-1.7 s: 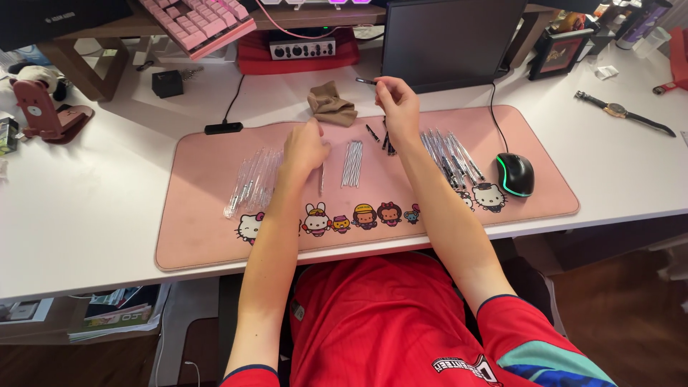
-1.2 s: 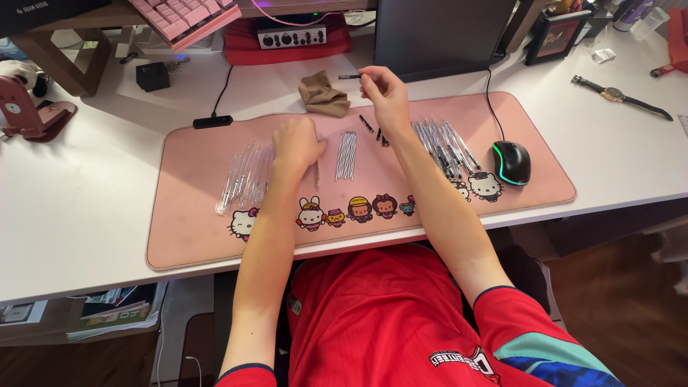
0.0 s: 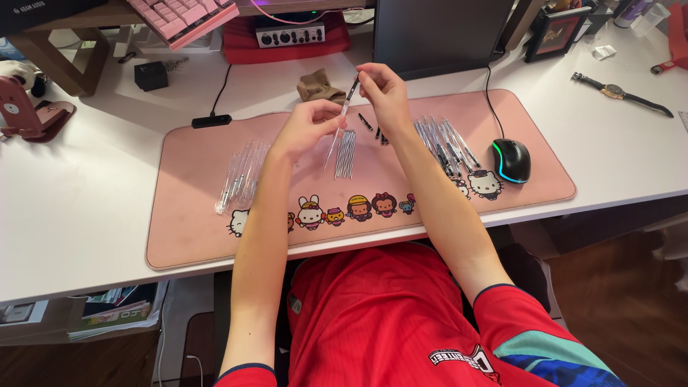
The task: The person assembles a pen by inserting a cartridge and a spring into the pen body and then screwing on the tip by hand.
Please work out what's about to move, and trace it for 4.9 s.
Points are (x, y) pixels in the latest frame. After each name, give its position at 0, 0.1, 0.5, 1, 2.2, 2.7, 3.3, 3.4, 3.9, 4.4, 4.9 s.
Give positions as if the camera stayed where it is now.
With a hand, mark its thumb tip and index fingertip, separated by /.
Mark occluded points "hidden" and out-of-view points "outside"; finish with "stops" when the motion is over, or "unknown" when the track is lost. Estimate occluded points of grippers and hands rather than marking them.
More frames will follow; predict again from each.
clear pen barrel: (337, 137) (337, 137) (336, 135) (334, 133) (324, 128) (323, 128) (325, 123) (329, 118) (332, 112) stops
black pen end piece: (354, 86) (354, 86) (351, 88) (348, 89) (340, 100) (339, 100) (336, 94) (341, 91) (340, 81) stops
left hand: (346, 121)/(346, 114) (345, 120)/(346, 115) (343, 116)/(345, 114) (340, 112)/(345, 112) (336, 104)/(338, 105) (337, 102)/(339, 104) (334, 97)/(338, 98) (334, 107)/(343, 109) stops
right hand: (361, 74)/(357, 70) (361, 75)/(357, 71) (356, 78)/(352, 75) (353, 79)/(350, 77) (342, 91)/(340, 90) (341, 90)/(338, 92) (338, 91)/(335, 83) (347, 84)/(344, 77) (334, 93)/(341, 75) (336, 93)/(345, 67) (338, 92)/(345, 74)

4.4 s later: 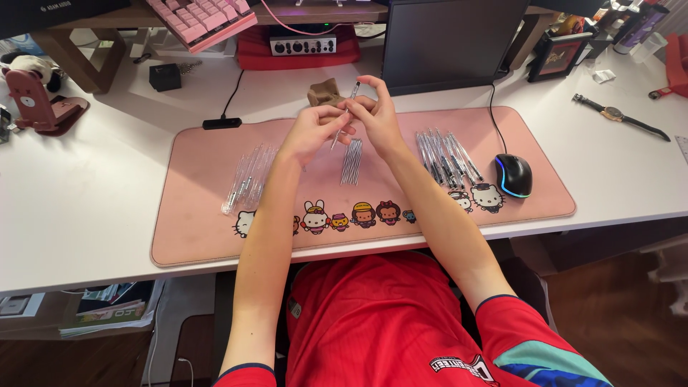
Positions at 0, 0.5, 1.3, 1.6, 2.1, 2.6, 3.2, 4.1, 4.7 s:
clear pen barrel: (344, 118) (342, 120) (354, 93) (330, 89) (314, 101) (320, 101) (316, 116) (350, 94) (373, 92)
black pen end piece: (356, 89) (354, 93) (380, 86) (360, 96) (332, 114) (341, 112) (324, 138) (326, 103) (364, 127)
left hand: (350, 116)/(352, 115) (350, 116)/(350, 115) (279, 78)/(337, 94) (309, 86)/(312, 80) (297, 85)/(305, 88) (299, 86)/(308, 89) (304, 87)/(314, 92) (298, 82)/(330, 96) (362, 123)/(362, 121)
right hand: (348, 102)/(358, 78) (349, 101)/(356, 85) (371, 88)/(384, 77) (353, 94)/(347, 87) (338, 117)/(326, 91) (355, 102)/(331, 98) (355, 95)/(332, 93) (386, 78)/(378, 80) (370, 100)/(366, 106)

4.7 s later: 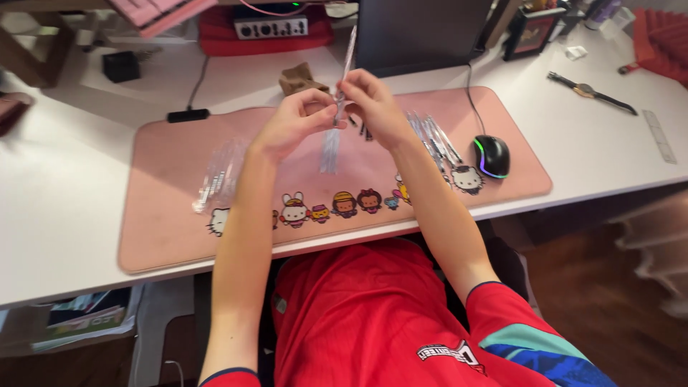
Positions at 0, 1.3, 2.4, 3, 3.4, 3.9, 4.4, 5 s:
clear pen barrel: hidden (204, 170) (278, 68) (293, 91) (296, 91) (302, 91) stops
left hand: (336, 109)/(336, 107) (202, 170)/(195, 180) (278, 71)/(269, 73) (289, 84)/(288, 90) (293, 100)/(285, 95) (299, 101)/(296, 101) (298, 97)/(297, 108) (301, 97)/(300, 107)
right hand: (343, 83)/(340, 91) (305, 86)/(317, 76) (303, 67)/(305, 67) (297, 84)/(292, 87) (307, 74)/(299, 78) stops

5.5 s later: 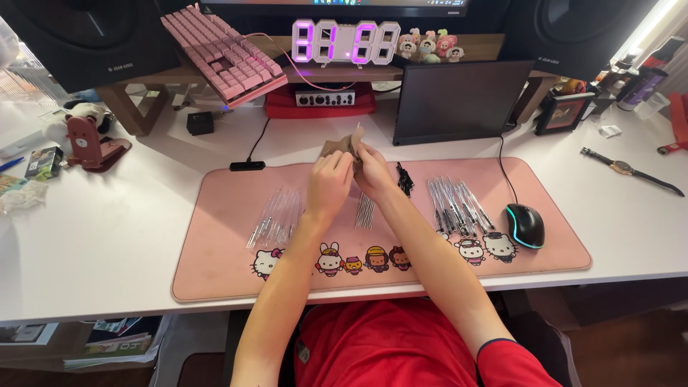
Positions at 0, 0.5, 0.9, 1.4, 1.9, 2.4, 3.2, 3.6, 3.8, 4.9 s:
brown cloth: (344, 147) (343, 149) (347, 150) (350, 151) (350, 151) (357, 159) (354, 153) stops
clear pen barrel: (351, 154) (357, 154) (361, 155) (363, 157) (365, 155) (352, 158) (359, 148) (363, 142) (359, 142) (357, 150)
left hand: (351, 159)/(350, 168) (351, 161)/(347, 165) (360, 168)/(356, 175) (364, 172)/(359, 180) (365, 171)/(362, 175) (352, 151)/(352, 147) (349, 156)/(344, 155) (354, 161)/(353, 162) stops
right hand: (358, 146)/(350, 143) (350, 148)/(345, 145) (368, 140)/(360, 142) (370, 139)/(361, 139) (371, 140)/(362, 141) (370, 143)/(363, 142) (355, 147)/(348, 147) (366, 143)/(358, 146) (359, 145)/(353, 149) (366, 140)/(358, 143)

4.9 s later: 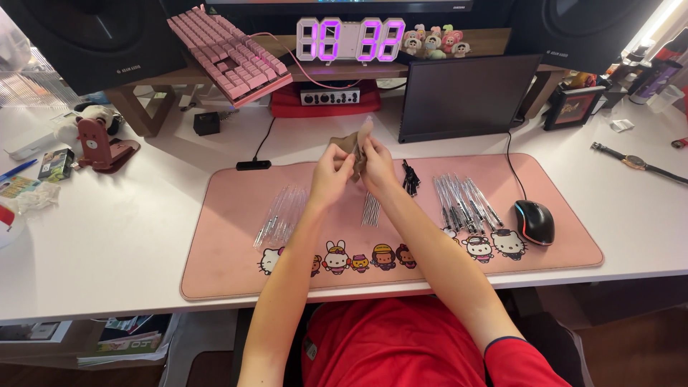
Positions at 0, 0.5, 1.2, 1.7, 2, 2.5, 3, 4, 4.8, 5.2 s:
brown cloth: (354, 147) (355, 148) (364, 145) (369, 147) (365, 153) (362, 151) (354, 145) (342, 147) (351, 147) (351, 147)
clear pen barrel: (358, 147) (358, 149) (363, 146) (364, 145) (360, 144) (353, 145) (328, 127) (310, 120) (303, 148) (303, 149)
left hand: (352, 158)/(350, 161) (353, 160)/(348, 161) (353, 159)/(352, 161) (356, 156)/(356, 158) (358, 153)/(359, 152) (353, 149)/(351, 150) (314, 133)/(316, 136) (285, 133)/(289, 126) (279, 131)/(292, 132) (278, 132)/(291, 130)
right hand: (366, 137)/(359, 140) (366, 138)/(359, 139) (384, 126)/(367, 136) (388, 126)/(375, 132) (378, 135)/(373, 136) (374, 132)/(366, 141) (359, 127)/(355, 130) (351, 158)/(346, 147) (330, 206)/(329, 199) (337, 204)/(334, 204)

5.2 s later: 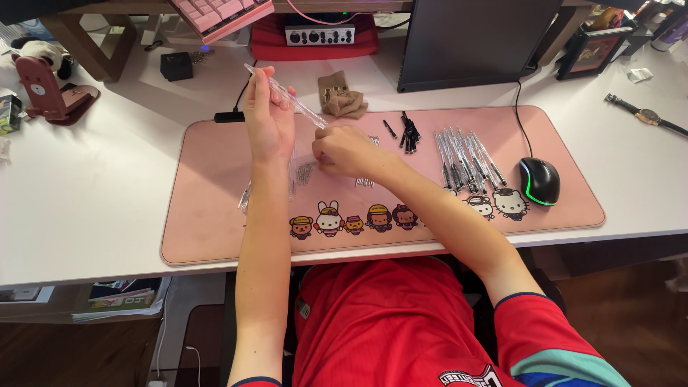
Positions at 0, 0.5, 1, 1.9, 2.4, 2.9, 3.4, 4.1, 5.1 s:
clear pen barrel: (287, 96) (291, 95) (333, 98) (357, 98) (356, 99) (355, 99) (355, 98) (357, 99) (361, 132)
small metal spring: (318, 161) (346, 129) (376, 93) (392, 81) (389, 81) (390, 81) (388, 82) (384, 78) hidden
left hand: (257, 74)/(272, 72) (260, 75)/(275, 71) (330, 97)/(327, 95) (338, 107)/(337, 103) (339, 107)/(338, 103) (339, 106)/(337, 103) (338, 106)/(337, 104) (343, 107)/(340, 107) (362, 126)/(367, 129)
right hand: (327, 160)/(324, 160) (330, 154)/(331, 150) (379, 92)/(378, 84) (397, 79)/(397, 73) (395, 81)/(390, 75) (395, 82)/(390, 77) (396, 83)/(390, 77) (391, 85)/(389, 74) (366, 99)/(367, 91)

